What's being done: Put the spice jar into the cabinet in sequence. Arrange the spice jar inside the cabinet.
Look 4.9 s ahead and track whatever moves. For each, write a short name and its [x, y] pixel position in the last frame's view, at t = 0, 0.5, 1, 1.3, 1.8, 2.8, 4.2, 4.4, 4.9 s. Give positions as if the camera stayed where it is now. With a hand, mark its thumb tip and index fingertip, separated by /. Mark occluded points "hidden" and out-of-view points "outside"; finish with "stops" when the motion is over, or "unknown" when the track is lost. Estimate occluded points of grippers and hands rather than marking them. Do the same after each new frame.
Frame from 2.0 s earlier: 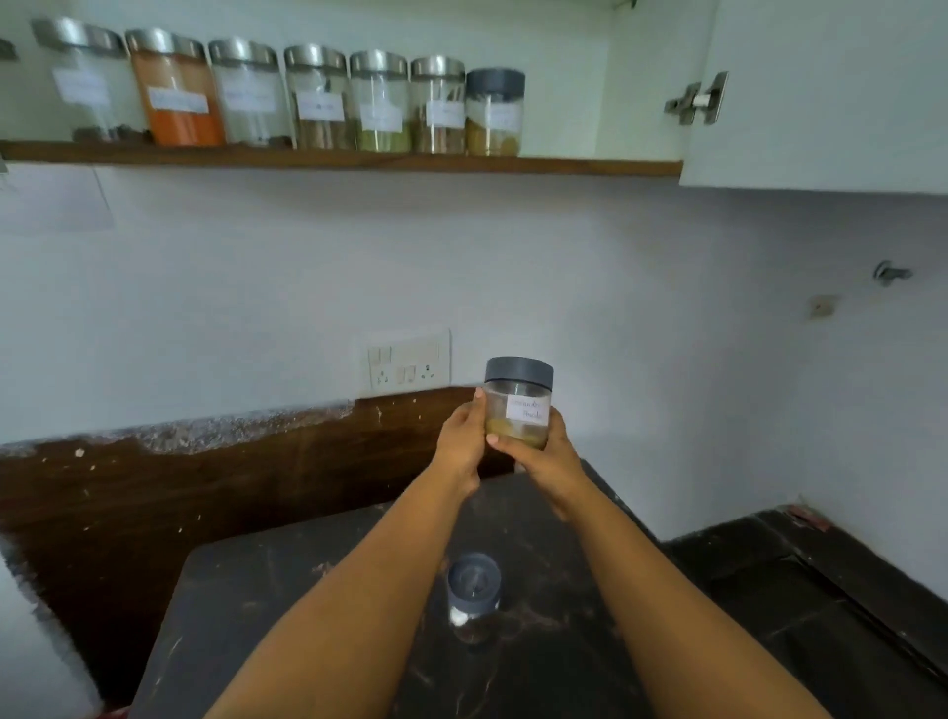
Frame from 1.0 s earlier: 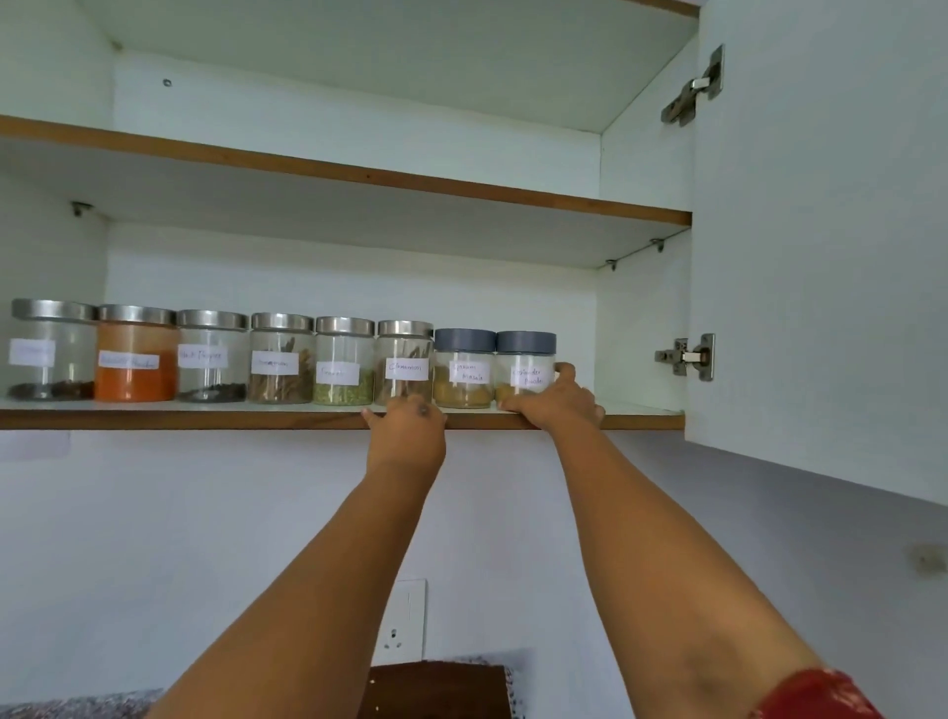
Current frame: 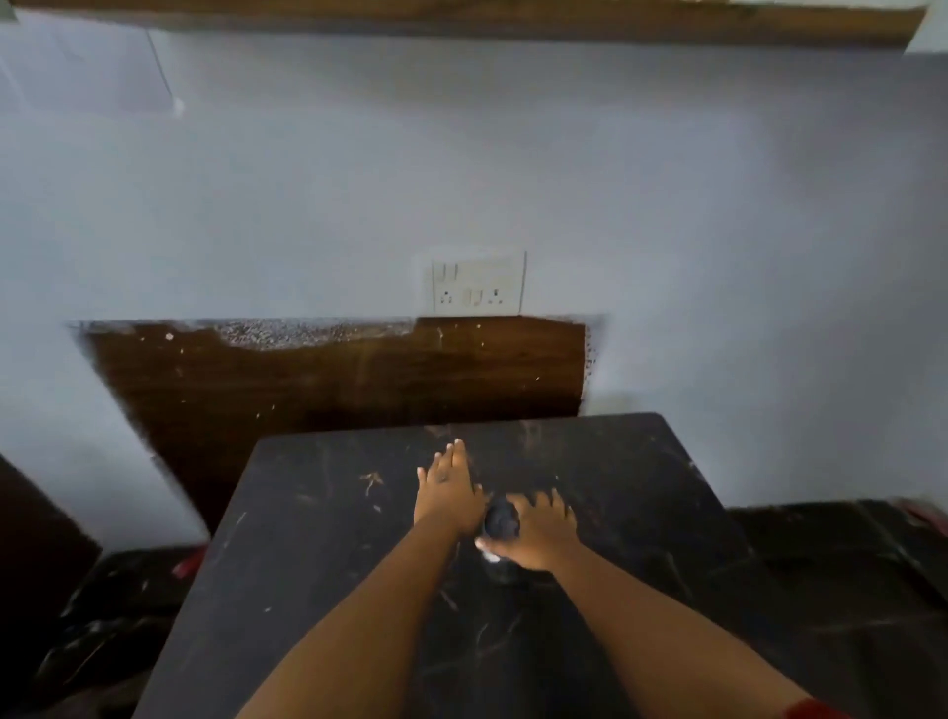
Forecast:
grey-lidded jar of black pepper: [502, 537] [450, 537] [436, 541] [469, 487] [683, 222] outside hidden hidden hidden
left hand: [476, 481]/[453, 436] [421, 519]/[436, 518] [461, 536]/[450, 491] [460, 482]/[462, 466] [623, 231]/[636, 228] [657, 74]/[583, 5] outside outside outside
right hand: [477, 539]/[511, 482] [451, 519]/[507, 500] [482, 489]/[457, 492] [533, 457]/[504, 461] [636, 267]/[703, 233] outside outside outside outside

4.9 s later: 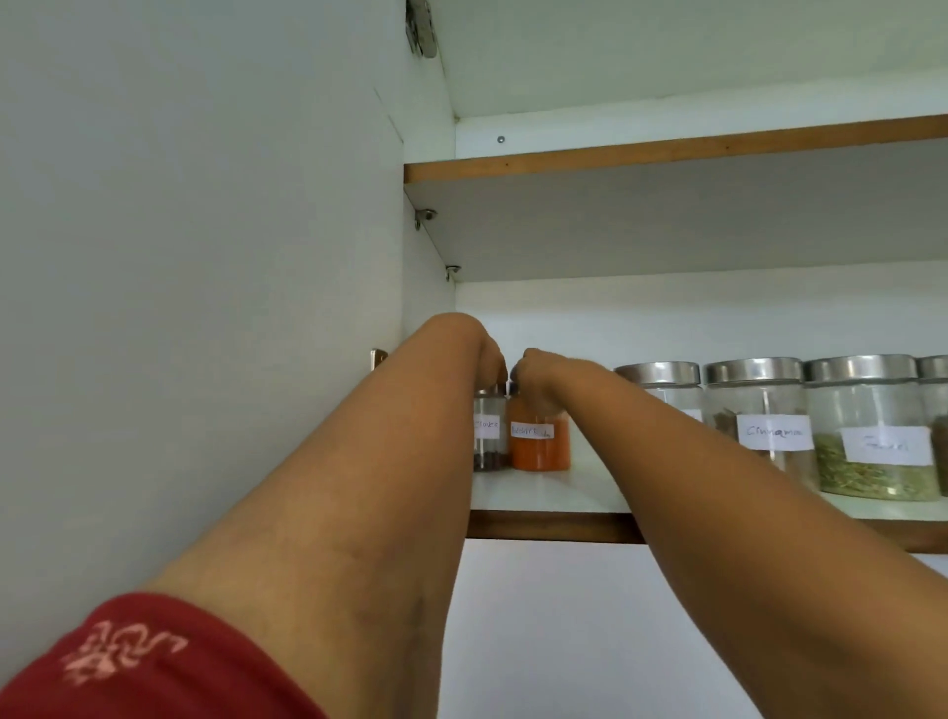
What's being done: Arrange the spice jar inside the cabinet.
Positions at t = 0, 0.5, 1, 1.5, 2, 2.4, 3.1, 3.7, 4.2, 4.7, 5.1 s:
steel-lidded jar of black pepper: [664, 403] [664, 403] [664, 403] [664, 403] [643, 430] [610, 427] stops
steel-lidded jar of cinnamon: [761, 420] [761, 420] [761, 420] [761, 420] [725, 431] [671, 426] [658, 418] stops
steel-lidded jar of green fennel: [870, 427] [870, 427] [870, 427] [870, 427] [870, 427] [870, 427] [870, 427] [882, 435] [795, 429] [763, 431] [769, 427]
steel-lidded jar of cinnamon sticks: [936, 427] [936, 427] [936, 427] [936, 427] [936, 427] [936, 427] [936, 427] outside [857, 429] [816, 431] [822, 426]
left hand: [475, 378]/[497, 376] [462, 384]/[472, 381] [461, 391]/[462, 383] [688, 315]/[674, 312] [636, 367]/[650, 360] [590, 380]/[612, 368] [665, 363]/[646, 316] [912, 346]/[871, 321] [782, 368]/[790, 357] [735, 400]/[750, 361] [742, 402]/[754, 353]
right hand: [527, 406]/[516, 388] [534, 396]/[532, 382] [534, 403]/[528, 364] [724, 266]/[704, 265] [755, 370]/[713, 362] [699, 381]/[674, 376] [793, 315]/[736, 251] outside [911, 386]/[857, 376] [855, 397]/[807, 374] [858, 396]/[813, 360]

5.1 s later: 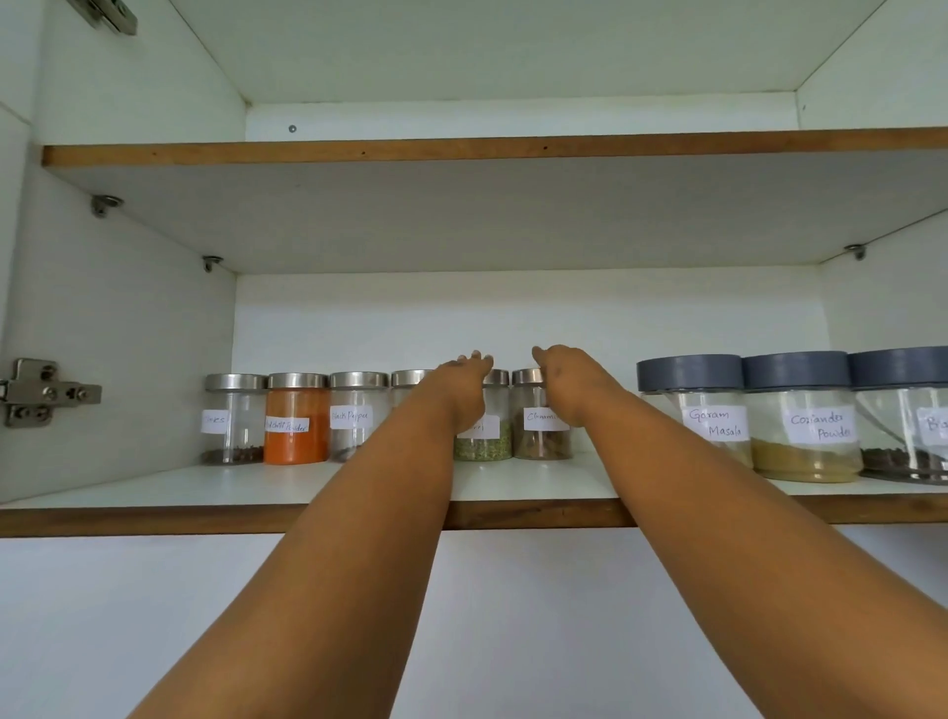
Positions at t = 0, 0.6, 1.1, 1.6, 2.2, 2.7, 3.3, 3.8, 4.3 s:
steel-lidded jar of cinnamon sticks: [541, 415] [540, 417] [563, 405] stops
grey-lidded jar of garam masala: [698, 405] [698, 405] [698, 405] [713, 425] [648, 419] [619, 416] [653, 417] stops
grey-lidded jar of coriander powder: [801, 417] [801, 417] [801, 417] [796, 421] [714, 419] [684, 415] [693, 415] [701, 415] [701, 415]
grey-lidded jar of black pepper: [905, 415] [905, 415] [905, 415] [905, 415] [905, 415] [905, 415] [905, 415] [910, 415] [816, 417]
left hand: [459, 394]/[486, 348] [455, 388]/[476, 373] [554, 322]/[563, 285] [738, 345]/[695, 327] [655, 370]/[631, 371] [603, 379]/[611, 372] [828, 321]/[812, 331] [873, 469]/[854, 526] [859, 480]/[842, 522]
right hand: [562, 387]/[541, 355] [567, 388]/[544, 367] [574, 303]/[555, 282] [807, 333]/[799, 352] [735, 390]/[710, 383] [703, 391]/[679, 377] [796, 313]/[786, 306] [917, 365]/[890, 356] [834, 401]/[800, 382]

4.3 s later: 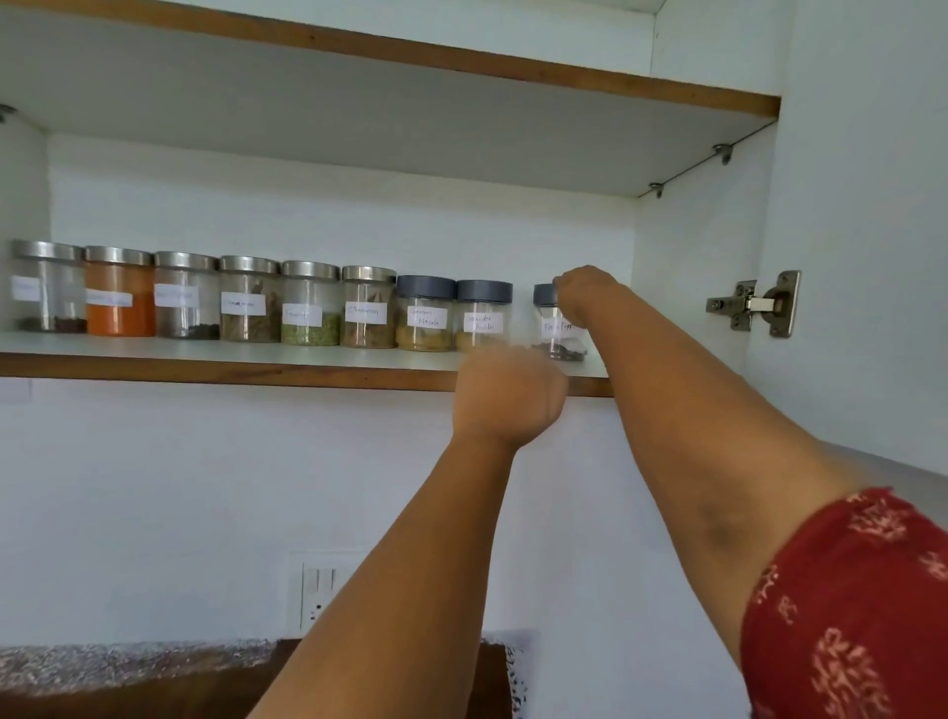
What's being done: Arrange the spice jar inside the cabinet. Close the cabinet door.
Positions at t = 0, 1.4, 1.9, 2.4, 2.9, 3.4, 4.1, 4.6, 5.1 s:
grey-lidded jar of black pepper: [560, 322] [535, 318] [537, 319] [538, 314] [538, 314] [538, 314] [538, 314] [538, 314] hidden
right-hinged wooden cabinet door: [859, 237] [859, 237] [859, 237] [859, 237] [859, 237] [859, 237] hidden hidden [612, 28]
left hand: [539, 364]/[522, 392] [545, 358]/[529, 385] [544, 358]/[528, 383] [541, 361]/[527, 385] [547, 352]/[522, 382] [613, 426]/[572, 365] unknown
right hand: [582, 311]/[571, 296] [560, 303]/[549, 265] [572, 336]/[566, 325] [582, 328]/[581, 331] [550, 360]/[556, 387] [596, 390]/[594, 358] unknown

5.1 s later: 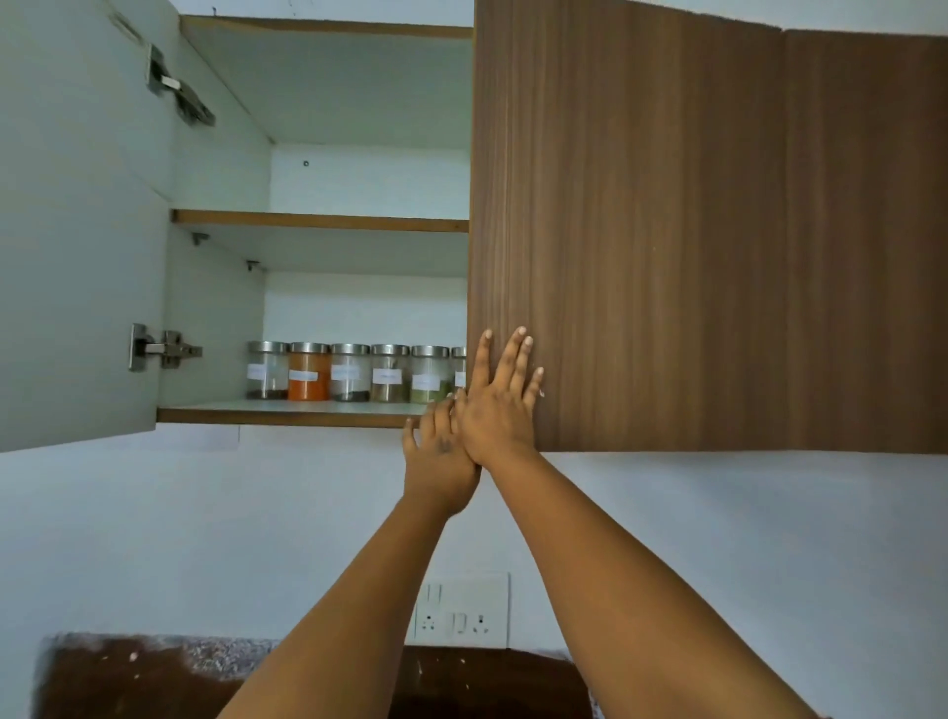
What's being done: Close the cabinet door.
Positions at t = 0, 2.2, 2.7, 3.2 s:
left-hinged wooden cabinet door: [81, 215] outside [158, 202] [284, 243]
right hand: [458, 385]/[497, 328] outside [297, 426]/[347, 352] [440, 414]/[484, 360]

